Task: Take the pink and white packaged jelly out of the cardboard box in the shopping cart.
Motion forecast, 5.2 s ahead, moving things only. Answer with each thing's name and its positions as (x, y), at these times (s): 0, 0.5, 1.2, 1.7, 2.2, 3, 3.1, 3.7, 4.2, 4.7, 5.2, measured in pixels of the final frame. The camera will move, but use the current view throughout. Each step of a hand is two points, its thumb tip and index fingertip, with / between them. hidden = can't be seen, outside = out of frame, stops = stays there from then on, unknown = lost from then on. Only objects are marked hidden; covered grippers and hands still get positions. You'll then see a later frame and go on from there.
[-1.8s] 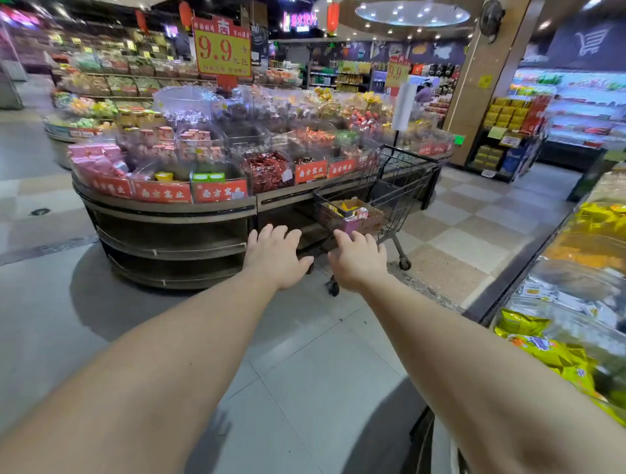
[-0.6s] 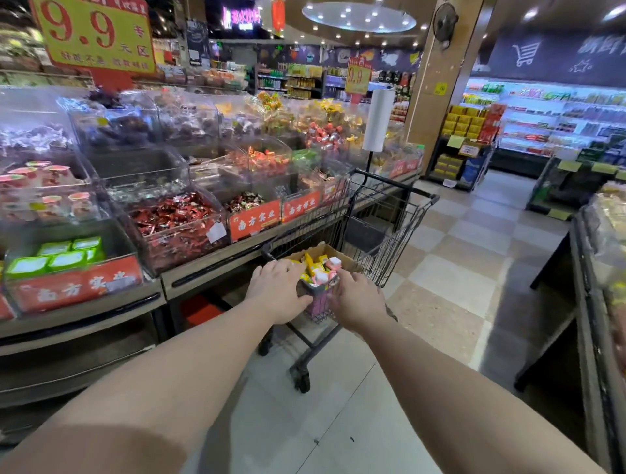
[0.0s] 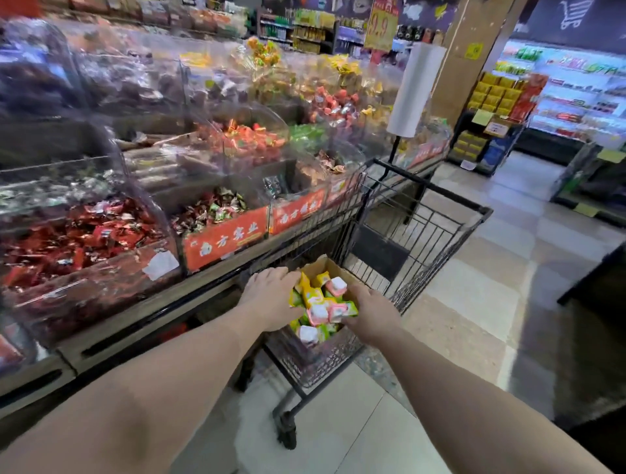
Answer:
pink and white jelly cup: (318, 313) (318, 313) (319, 310) (321, 313) (315, 291) (204, 323) (180, 330) outside hidden hidden outside
pink and white jelly cup: (337, 311) (337, 311) (337, 307) (339, 310) (334, 278) (234, 303) (213, 309) outside hidden outside outside
left hand: (307, 307)/(300, 270) (309, 288)/(306, 263) (319, 316)/(310, 302) (326, 314)/(315, 304) (330, 290)/(310, 286) (223, 324)/(199, 311) (201, 331)/(176, 318) outside unknown
right hand: (338, 317)/(349, 284) (345, 290)/(350, 268) (344, 313)/(341, 303) (344, 317)/(337, 309) (344, 286)/(331, 276) (241, 322)/(237, 301) (220, 327)/(216, 306) outside unknown

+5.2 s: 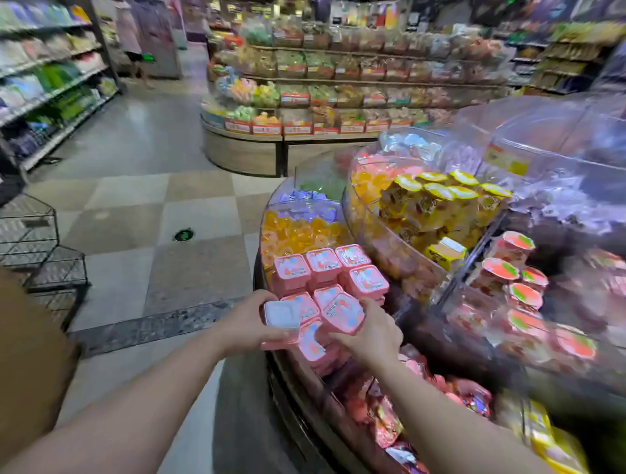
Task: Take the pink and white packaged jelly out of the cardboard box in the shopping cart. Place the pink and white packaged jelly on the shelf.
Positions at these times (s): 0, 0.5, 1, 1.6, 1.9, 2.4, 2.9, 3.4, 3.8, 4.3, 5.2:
pink and white jelly cup: (281, 321) (285, 298) (294, 293) (288, 293) (290, 294) (295, 299) (304, 297) (297, 302) (300, 294) (303, 287) hidden
pink and white jelly cup: (342, 314) (341, 309) (330, 290) (327, 288) (329, 289) (335, 284) (335, 284) (335, 284) (335, 284) (335, 284) hidden
left hand: (294, 338)/(281, 307) (289, 311)/(288, 284) (300, 307)/(299, 280) (287, 306)/(298, 284) (291, 304)/(301, 283) (298, 298)/(301, 293) (298, 299)/(301, 295) (291, 287)/(304, 276) (289, 299)/(297, 272) (304, 288)/(290, 289) outside
right hand: (320, 331)/(354, 305) (324, 312)/(361, 312) (362, 307)/(370, 287) (336, 294)/(348, 301) (339, 303)/(337, 306) (307, 317)/(314, 286) (305, 300)/(308, 302) (306, 299)/(312, 302) (313, 301)/(318, 304) (348, 310)/(360, 311) outside

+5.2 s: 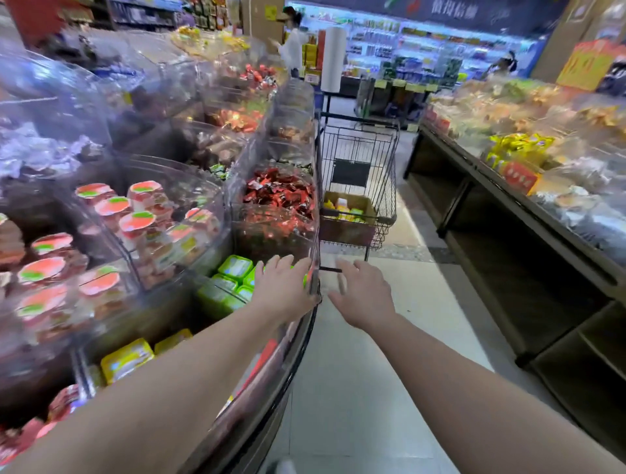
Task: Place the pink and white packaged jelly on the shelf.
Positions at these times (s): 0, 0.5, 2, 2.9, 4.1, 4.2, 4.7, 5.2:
pink and white jelly cup: hidden hidden (361, 220) (355, 207) (345, 192) (346, 192) (384, 271) (338, 428)
pink and white jelly cup: (341, 204) (341, 204) (341, 204) (341, 204) (349, 185) (349, 186) (373, 253) (316, 376)
left hand: (320, 290)/(309, 258) (357, 211)/(347, 189) (357, 210)/(344, 207) (358, 208)/(351, 208) (347, 189)/(341, 197) (348, 187)/(342, 196) (382, 271)/(388, 273) (334, 440)/(344, 423)
right hand: (328, 288)/(336, 258) (375, 211)/(381, 196) (370, 219)/(360, 216) (349, 201)/(351, 211) (353, 187)/(345, 184) (355, 190)/(347, 186) (386, 257)/(370, 253) (346, 369)/(291, 390)

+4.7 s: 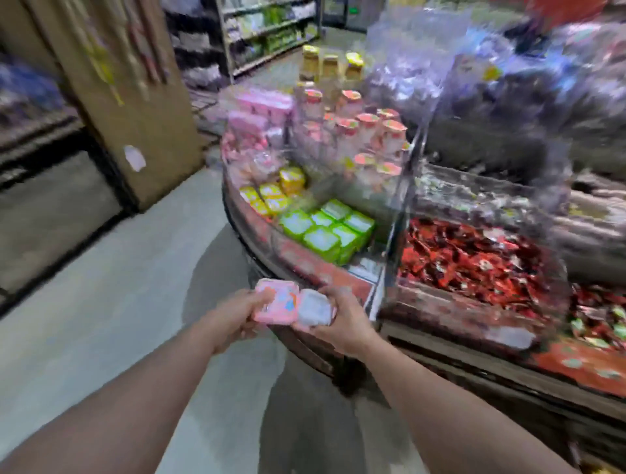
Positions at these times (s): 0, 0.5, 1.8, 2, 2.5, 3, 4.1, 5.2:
pink and white jelly cup: (276, 302) (168, 184) (235, 104) (239, 108) (236, 108) (247, 109) hidden (251, 106)
pink and white jelly cup: (314, 309) (204, 193) (267, 121) (269, 121) (261, 123) (267, 126) (261, 123) (254, 134)
left hand: (275, 297)/(272, 306) (165, 182)/(168, 189) (233, 94)/(231, 102) (237, 100)/(236, 104) (222, 102)/(247, 100) (230, 106)/(249, 105) (230, 100)/(252, 89) (225, 104)/(224, 103)
right hand: (302, 326)/(316, 305) (189, 196)/(204, 182) (245, 109)/(260, 103) (246, 107)/(260, 102) (238, 102)/(252, 101) (241, 104)/(256, 102) (252, 90)/(235, 100) (241, 103)/(252, 107)

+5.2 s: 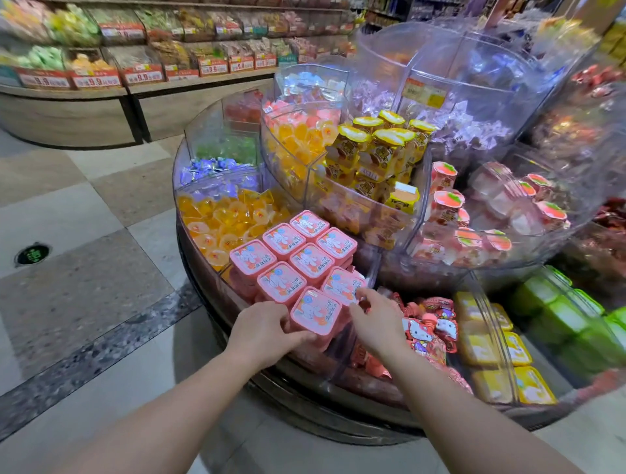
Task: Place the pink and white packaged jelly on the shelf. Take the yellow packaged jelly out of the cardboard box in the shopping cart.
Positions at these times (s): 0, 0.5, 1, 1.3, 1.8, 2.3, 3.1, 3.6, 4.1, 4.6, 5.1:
pink and white jelly cup: (316, 313) (317, 310) (344, 309) stops
left hand: (315, 334)/(278, 333) (302, 324)/(278, 327) (478, 329)/(456, 294) outside/(609, 326) outside outside outside outside outside outside/(622, 274) outside
right hand: (355, 300)/(357, 286) (338, 305)/(349, 290) (495, 330)/(497, 308) outside outside outside outside outside outside outside outside

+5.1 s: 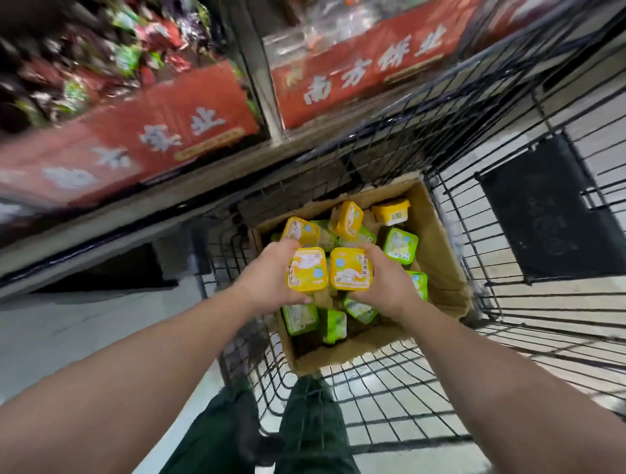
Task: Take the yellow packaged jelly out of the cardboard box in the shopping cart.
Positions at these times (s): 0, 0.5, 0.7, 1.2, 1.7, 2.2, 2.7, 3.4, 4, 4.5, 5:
yellow jelly cup: (307, 270) (14, 311) outside outside outside outside outside outside outside outside outside
yellow jelly cup: (350, 269) (104, 288) outside outside outside outside outside outside stops
left hand: (316, 304)/(301, 244) (28, 373)/outside outside outside outside outside outside outside outside outside outside
right hand: (350, 296)/(356, 245) (101, 353)/(99, 255) outside outside outside outside outside outside outside outside outside

